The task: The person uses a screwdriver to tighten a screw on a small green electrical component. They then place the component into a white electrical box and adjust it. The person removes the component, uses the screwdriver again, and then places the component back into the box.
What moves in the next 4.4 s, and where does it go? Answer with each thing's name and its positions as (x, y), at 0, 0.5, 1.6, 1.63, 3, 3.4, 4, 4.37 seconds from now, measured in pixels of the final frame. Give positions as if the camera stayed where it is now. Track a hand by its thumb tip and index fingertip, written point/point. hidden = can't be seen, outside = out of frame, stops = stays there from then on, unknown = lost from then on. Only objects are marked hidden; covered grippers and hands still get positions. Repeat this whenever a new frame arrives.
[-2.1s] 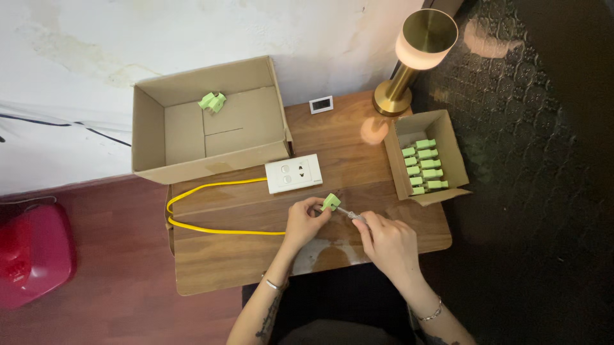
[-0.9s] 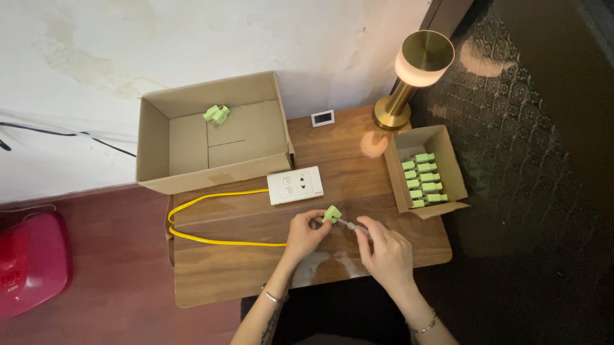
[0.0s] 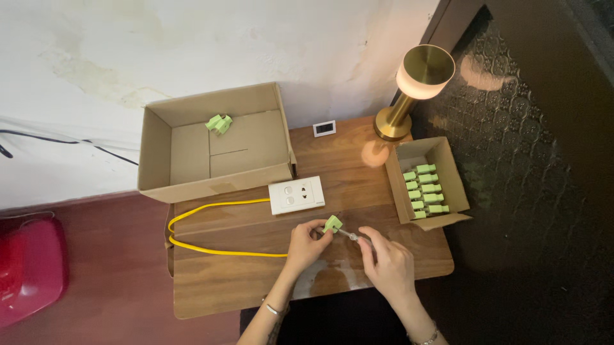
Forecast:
right hand: (362, 241)/(362, 231) (363, 244)/(365, 243) (361, 240)/(367, 242) (361, 240)/(367, 242) (355, 247)/(361, 240) (357, 249)/(356, 247) (353, 243)/(357, 242) (352, 245)/(357, 242)

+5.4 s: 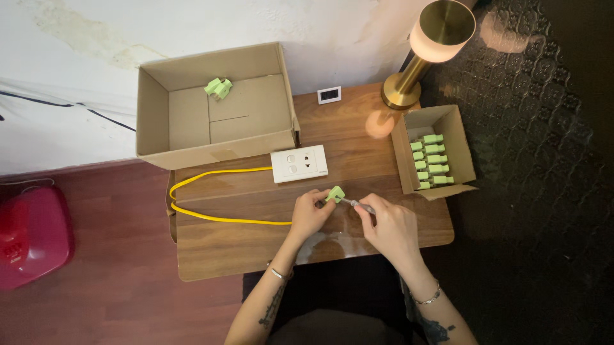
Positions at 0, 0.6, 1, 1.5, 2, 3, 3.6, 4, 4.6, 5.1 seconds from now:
small green electrical plug: (336, 194) (336, 194) (336, 194) (335, 195) (336, 195) (332, 191) (323, 164) (313, 154) (306, 157) (307, 157)
clear-handled screwdriver: (358, 204) (358, 205) (358, 206) (373, 189) (368, 172) stops
yellow power cable: (221, 219) (220, 219) (220, 219) (220, 220) (220, 220) (219, 220) (225, 199) (224, 180) stops
left hand: (334, 202)/(333, 191) (333, 202)/(334, 191) (333, 201)/(334, 191) (333, 202)/(334, 191) (334, 202)/(333, 191) (330, 203)/(331, 196) (314, 197)/(317, 194) (299, 174)/(288, 164) (302, 171)/(290, 156) (302, 173)/(289, 158)
right hand: (359, 210)/(363, 208) (354, 206)/(363, 212) (356, 208)/(365, 212) (376, 197)/(381, 195) (367, 184)/(374, 185) (334, 206)/(327, 198) (320, 170)/(318, 161) (305, 159)/(308, 149) (298, 165)/(305, 153) (299, 164)/(305, 152)

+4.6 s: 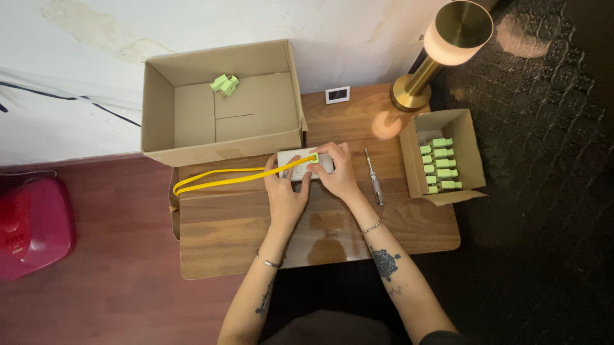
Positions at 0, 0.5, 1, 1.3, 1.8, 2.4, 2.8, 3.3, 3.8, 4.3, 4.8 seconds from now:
left hand: (309, 173)/(298, 156) (309, 174)/(297, 159) (309, 174)/(295, 159) (310, 175)/(296, 160) (311, 174)/(296, 160) (300, 166)/(296, 159) (299, 165)/(295, 158) (295, 166)/(294, 156) (306, 171)/(295, 157) (311, 174)/(297, 155) (310, 174)/(298, 156)
right hand: (306, 166)/(312, 154) (306, 165)/(313, 153) (306, 165)/(313, 153) (306, 166)/(313, 154) (305, 166)/(312, 153) (305, 164)/(312, 154) (305, 165)/(312, 154) (306, 164)/(313, 154) (306, 165)/(313, 153) (306, 165)/(313, 153) (322, 162)/(327, 148)

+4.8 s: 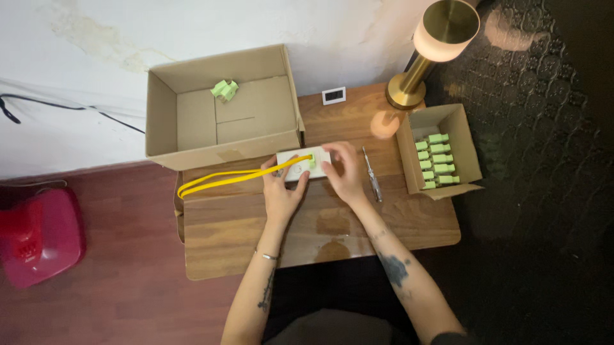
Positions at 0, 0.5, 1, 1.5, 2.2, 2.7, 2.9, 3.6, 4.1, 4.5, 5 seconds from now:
right hand: (319, 160)/(323, 146) (502, 303)/(521, 334) (535, 320)/(552, 343) (512, 307)/(528, 327) (526, 306)/(541, 323) unknown

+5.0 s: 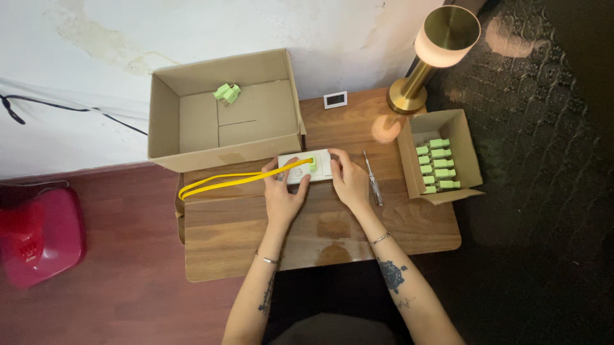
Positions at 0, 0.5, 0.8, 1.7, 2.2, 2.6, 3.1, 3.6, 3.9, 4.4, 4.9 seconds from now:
left hand: (309, 177)/(296, 159) (309, 176)/(298, 160) (309, 176)/(297, 160) (309, 174)/(299, 159) (308, 174)/(299, 160) (307, 175)/(299, 162) (307, 175)/(301, 163) (294, 170)/(286, 155) (295, 168)/(280, 154) (298, 168)/(280, 154) (301, 170)/(281, 155)

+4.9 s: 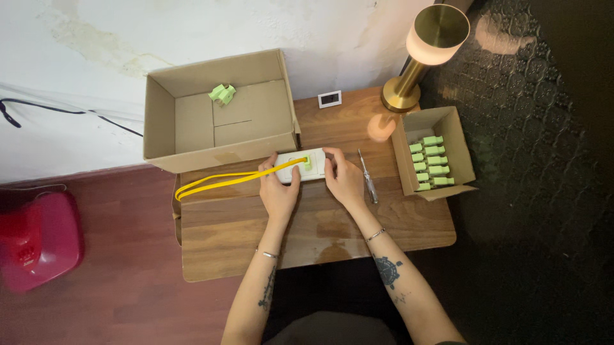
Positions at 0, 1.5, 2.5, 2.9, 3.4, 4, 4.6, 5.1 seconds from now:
left hand: (297, 169)/(276, 155) (310, 174)/(289, 156) stops
right hand: (327, 162)/(324, 150) (328, 162)/(324, 150) (327, 162)/(324, 151) (328, 162)/(324, 150) (329, 161)/(324, 151) (329, 160)/(325, 150) (329, 160)/(324, 151) (310, 171)/(313, 153)

